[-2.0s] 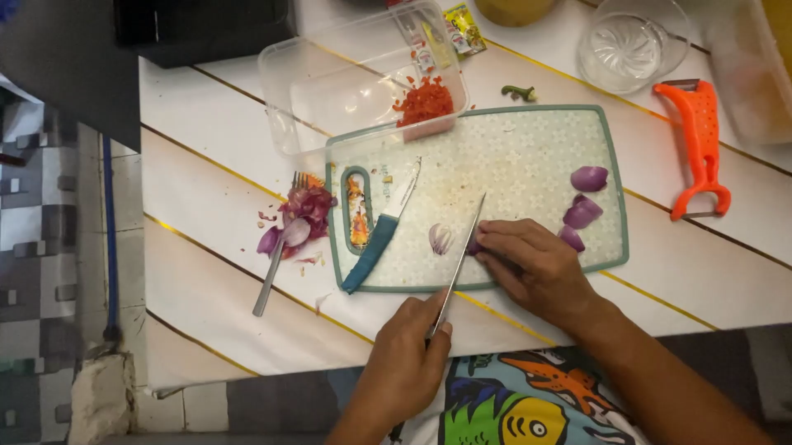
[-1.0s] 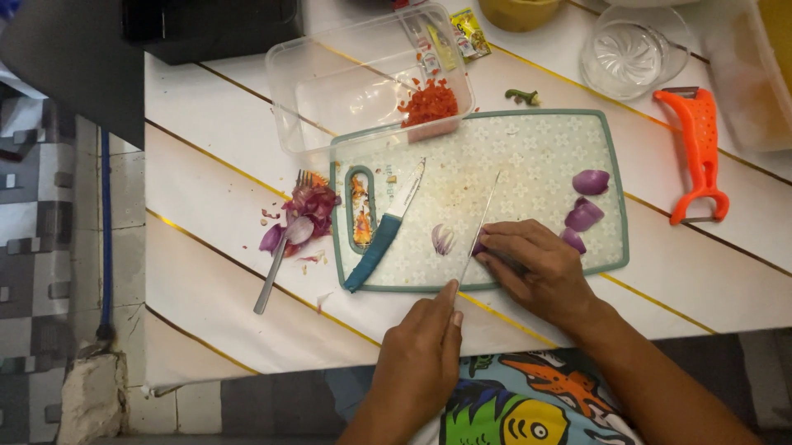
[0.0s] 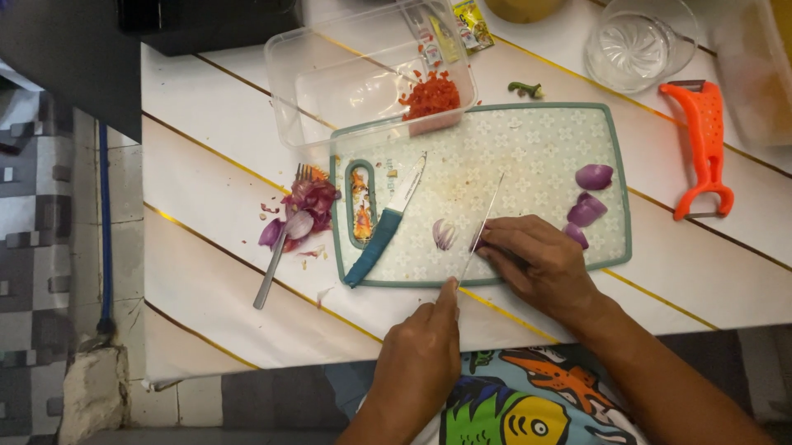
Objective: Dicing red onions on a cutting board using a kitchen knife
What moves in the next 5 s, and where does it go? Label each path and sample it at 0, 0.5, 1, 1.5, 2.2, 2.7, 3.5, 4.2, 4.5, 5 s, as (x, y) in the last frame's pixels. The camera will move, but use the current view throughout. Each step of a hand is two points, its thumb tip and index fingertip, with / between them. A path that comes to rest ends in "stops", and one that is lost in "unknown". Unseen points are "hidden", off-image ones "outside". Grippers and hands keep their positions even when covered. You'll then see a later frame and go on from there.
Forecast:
long steel kitchen knife: (470, 256) (470, 253) (466, 256) (459, 261) (454, 278) (447, 277) (464, 267) (461, 270) stops
left hand: (453, 316)/(453, 278) (448, 313)/(453, 275) (448, 314)/(450, 275) (445, 312)/(445, 277) (436, 331)/(443, 298) (432, 331)/(439, 299) (450, 330)/(452, 289) (449, 328)/(450, 290) stops

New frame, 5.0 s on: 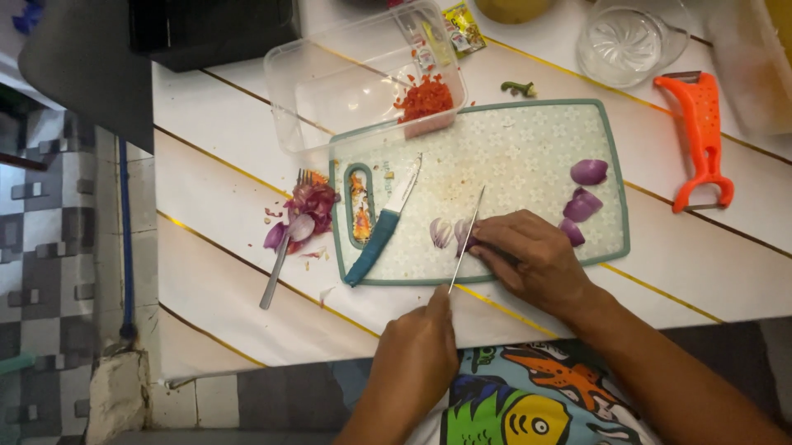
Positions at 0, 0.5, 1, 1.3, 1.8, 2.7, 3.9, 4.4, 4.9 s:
long steel kitchen knife: (458, 266) (448, 261) (457, 268) (451, 263) (452, 259) (454, 260) (446, 269) (453, 259) (447, 250)
left hand: (444, 321)/(446, 287) (440, 313)/(444, 283) (445, 317)/(453, 298) (440, 316)/(448, 286) (440, 318)/(449, 285) (440, 316)/(443, 281) (431, 314)/(440, 302) (435, 315)/(440, 280) (427, 307)/(433, 273)

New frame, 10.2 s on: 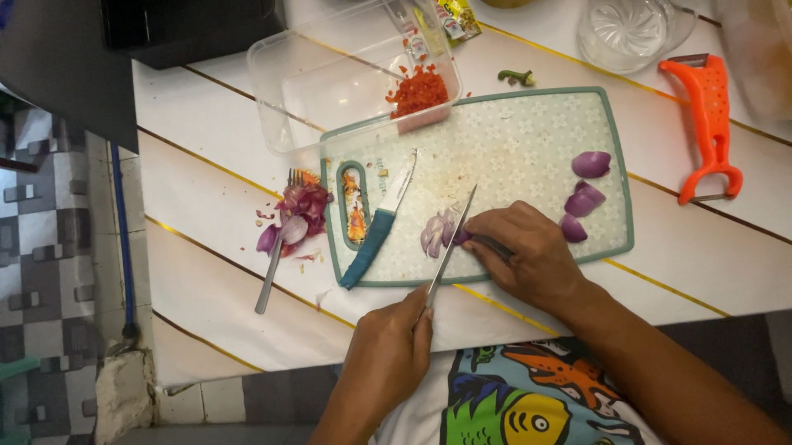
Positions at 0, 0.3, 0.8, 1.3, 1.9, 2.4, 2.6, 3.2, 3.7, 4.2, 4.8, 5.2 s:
left hand: (426, 314)/(434, 286) (428, 316)/(424, 325) (429, 309)/(436, 308) (430, 311)/(438, 304) (430, 310)/(439, 298) (430, 310)/(438, 306) (429, 312)/(437, 309) (427, 309)/(435, 297) (433, 311)/(442, 288) (433, 310)/(440, 296) (437, 313)/(435, 321) (426, 309)/(435, 301)

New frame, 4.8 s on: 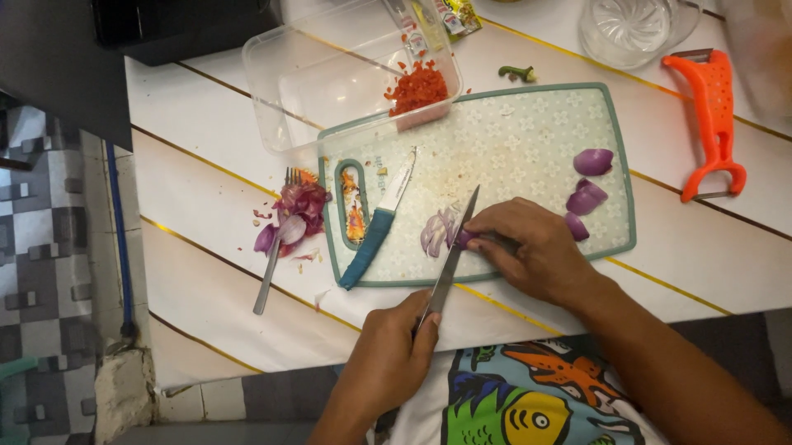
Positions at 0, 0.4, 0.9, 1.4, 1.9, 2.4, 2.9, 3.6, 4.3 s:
long steel kitchen knife: (449, 266) (439, 259) (435, 257) (435, 256) (438, 256) (439, 253) stops
left hand: (436, 315)/(434, 323) (425, 311)/(434, 302) (422, 314)/(429, 299) (422, 313)/(423, 259) (421, 314)/(423, 258) (424, 311)/(424, 253) (424, 313)/(423, 258) (413, 318)/(431, 255) (425, 313)/(427, 257)

